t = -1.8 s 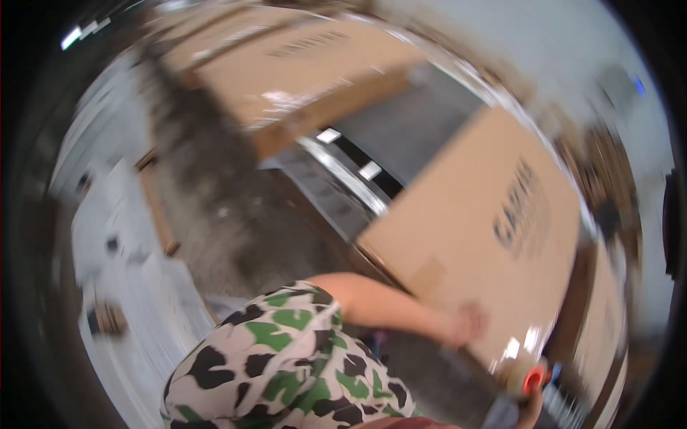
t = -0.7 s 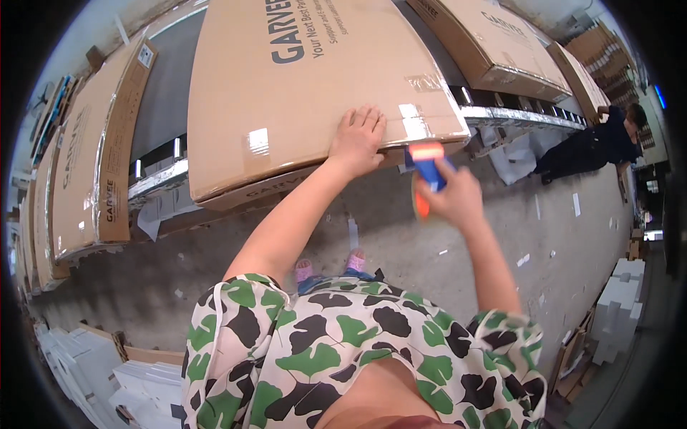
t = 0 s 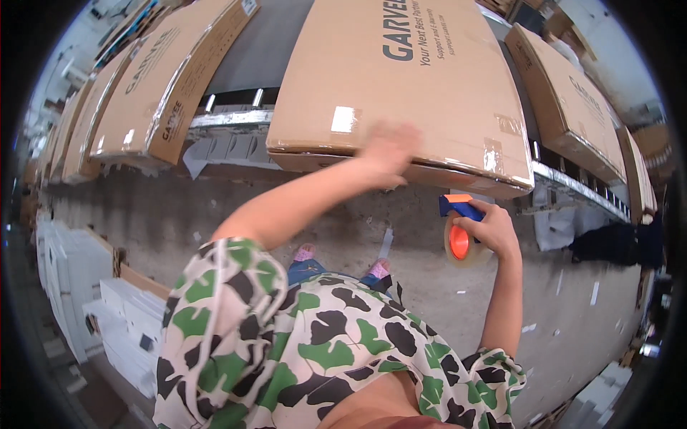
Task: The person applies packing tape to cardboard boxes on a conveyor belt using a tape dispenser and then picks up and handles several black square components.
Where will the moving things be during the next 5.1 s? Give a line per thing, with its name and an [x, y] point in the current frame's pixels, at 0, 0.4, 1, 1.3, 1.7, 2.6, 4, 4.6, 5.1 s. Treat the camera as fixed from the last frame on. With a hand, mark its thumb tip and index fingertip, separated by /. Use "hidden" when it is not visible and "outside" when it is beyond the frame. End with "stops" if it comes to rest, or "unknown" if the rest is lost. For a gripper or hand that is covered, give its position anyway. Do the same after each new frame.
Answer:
blue and orange tape dispenser: [462, 227] [353, 119] [353, 203] [408, 240] [544, 218] [483, 207] [299, 195] [251, 155] [301, 282]
left hand: [398, 176]/[419, 135] [340, 161]/[343, 119] [344, 162]/[373, 123] [383, 164]/[383, 131] [505, 190]/[512, 176] [444, 149]/[450, 144] [292, 141]/[324, 160] [302, 159]/[320, 162] [317, 165]/[360, 162]
right hand: [458, 219]/[467, 207] [334, 101]/[370, 100] [344, 181]/[357, 182] [426, 232]/[421, 230] [561, 213]/[550, 205] [509, 215]/[498, 207] [305, 218]/[314, 207] [269, 151]/[277, 144] [311, 295]/[316, 284]

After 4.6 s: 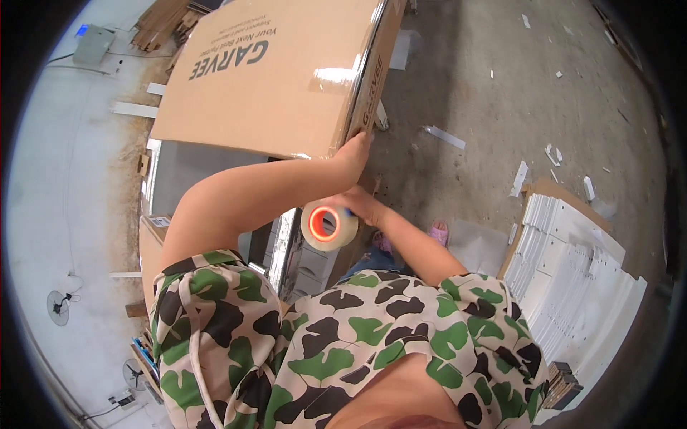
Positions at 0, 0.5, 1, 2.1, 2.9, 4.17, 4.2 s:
blue and orange tape dispenser: [330, 223] [478, 199] [474, 124] outside [477, 32] outside outside
left hand: [347, 169]/[354, 152] [359, 144]/[363, 98] [387, 13]/outside outside [395, 43]/[396, 37] outside outside
right hand: [330, 198]/[324, 194] [493, 188]/[481, 184] [490, 110]/[480, 109] outside/[404, 0] [475, 29]/[467, 31] outside outside

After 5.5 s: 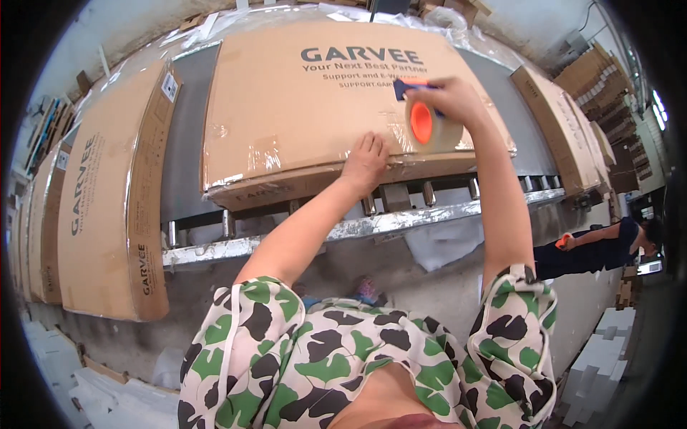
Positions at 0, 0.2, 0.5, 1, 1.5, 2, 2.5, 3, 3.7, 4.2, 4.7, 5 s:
blue and orange tape dispenser: [425, 114] [418, 160] [420, 207] [487, 206] [485, 176] [453, 197] [460, 262] [508, 241] [516, 194] [441, 183] [314, 140] [311, 162]
left hand: [379, 165]/[378, 139] [379, 168]/[380, 145] [386, 168]/[388, 147] [431, 163]/[428, 128] [454, 160]/[454, 140] [454, 157]/[463, 128] [453, 159]/[464, 130] [450, 158]/[456, 128] [501, 169]/[500, 183] [277, 192]/[277, 199] [184, 191]/[182, 200] [186, 183]/[163, 200]
right hand: [408, 103]/[422, 102] [409, 149]/[419, 146] [409, 205]/[419, 191] [485, 196]/[483, 187] [481, 174]/[484, 167] [453, 194]/[452, 187] [470, 266]/[460, 257] [518, 241]/[507, 231] [519, 213]/[521, 188] [461, 200]/[437, 176] [326, 184]/[317, 173] [331, 192]/[316, 186]

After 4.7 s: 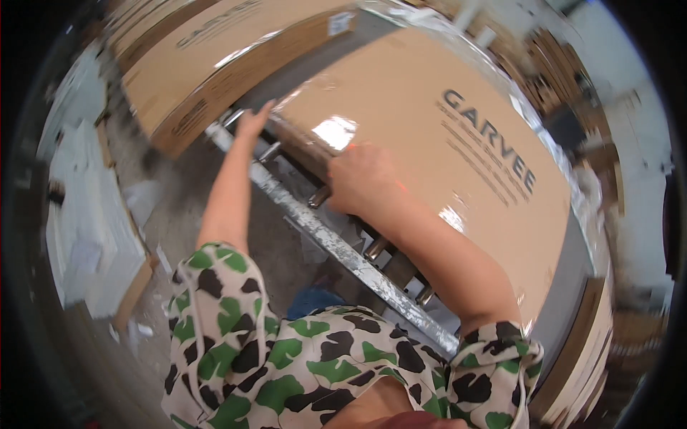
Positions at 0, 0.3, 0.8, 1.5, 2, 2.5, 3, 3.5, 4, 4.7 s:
blue and orange tape dispenser: [360, 156] [349, 172] [524, 345] [512, 330] [498, 334] [481, 345] [461, 345] [530, 327] [524, 273] [539, 275]
large flat GARVEE cardboard box: [440, 161] [440, 161] [440, 161] [440, 161] [440, 161] [440, 161] [440, 161] [440, 161] [438, 155] [426, 170]
left hand: [257, 105]/[251, 109] [265, 101]/[240, 97] [265, 81]/[233, 81] [498, 318]/[509, 318] [508, 323]/[523, 304] [505, 316]/[518, 303] [491, 308]/[493, 302] [431, 246]/[445, 216] [280, 97]/[256, 99] [252, 147]/[259, 149]
right hand: [333, 196]/[339, 182] [340, 208]/[335, 193] [514, 362]/[525, 341] [514, 332]/[522, 323] [513, 337]/[507, 328] [489, 344]/[488, 323] [475, 341]/[468, 324] [545, 338]/[541, 320] [538, 282]/[528, 264] [542, 287]/[546, 278]

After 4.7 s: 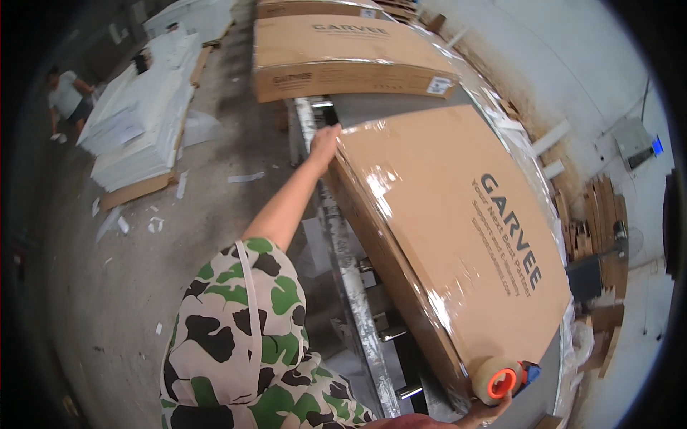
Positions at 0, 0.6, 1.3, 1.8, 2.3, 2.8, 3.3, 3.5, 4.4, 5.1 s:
blue and orange tape dispenser: [502, 381] [447, 341] [307, 389] [244, 321] [309, 310] [286, 295] [311, 186] [384, 172] [248, 340] [246, 368]
large flat GARVEE cardboard box: [451, 241] [430, 266] [415, 275] [424, 267] [431, 261] [431, 261] [431, 261] [431, 261] [430, 291] [424, 285]
left hand: [337, 125]/[339, 134] [307, 339]/[306, 332] [333, 248]/[380, 259] [338, 270]/[380, 279] [325, 291]/[353, 305] [320, 301]/[348, 342] [359, 172]/[399, 173] [359, 183]/[397, 188] [417, 138]/[420, 149] [405, 126]/[403, 138]
right hand: [500, 393]/[508, 388] [395, 340]/[392, 328] [307, 415]/[322, 399] [242, 344]/[261, 341] [328, 300]/[336, 329] [301, 294]/[309, 305] [319, 174]/[336, 202] [392, 156]/[391, 191] [241, 359]/[255, 358] [239, 389]/[264, 384]

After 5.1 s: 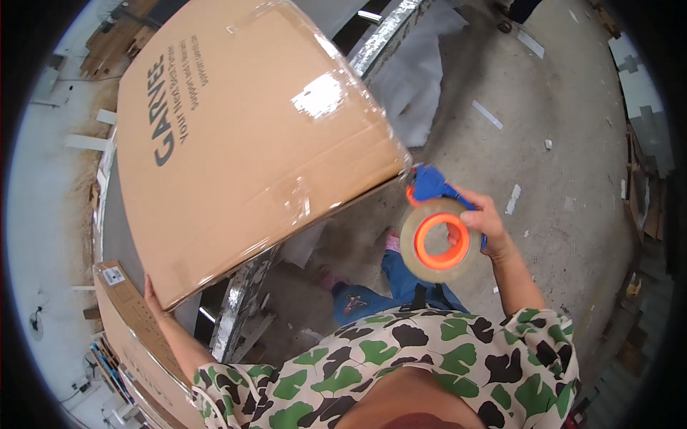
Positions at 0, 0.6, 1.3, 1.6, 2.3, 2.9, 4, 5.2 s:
blue and orange tape dispenser: [440, 227] [423, 143] [240, 335] [290, 342] [251, 319] [397, 284] [474, 128] [508, 128]
large flat GARVEE cardboard box: [247, 134] [256, 159] [231, 131] [231, 131] [231, 131] [231, 131] [231, 131] [231, 111]
left hand: [146, 276]/[156, 267] [227, 286]/[216, 268] [217, 324]/[213, 319] [251, 305]/[277, 304] [273, 304]/[290, 292] [372, 149]/[388, 112] [419, 70]/[396, 36] [400, 188]/[381, 177]
right hand: [470, 218]/[443, 194] [451, 121]/[431, 116] [243, 339]/[246, 317] [301, 332]/[295, 317] [266, 309]/[265, 294] [418, 281]/[404, 276] [474, 116]/[442, 105] [525, 119]/[512, 109]

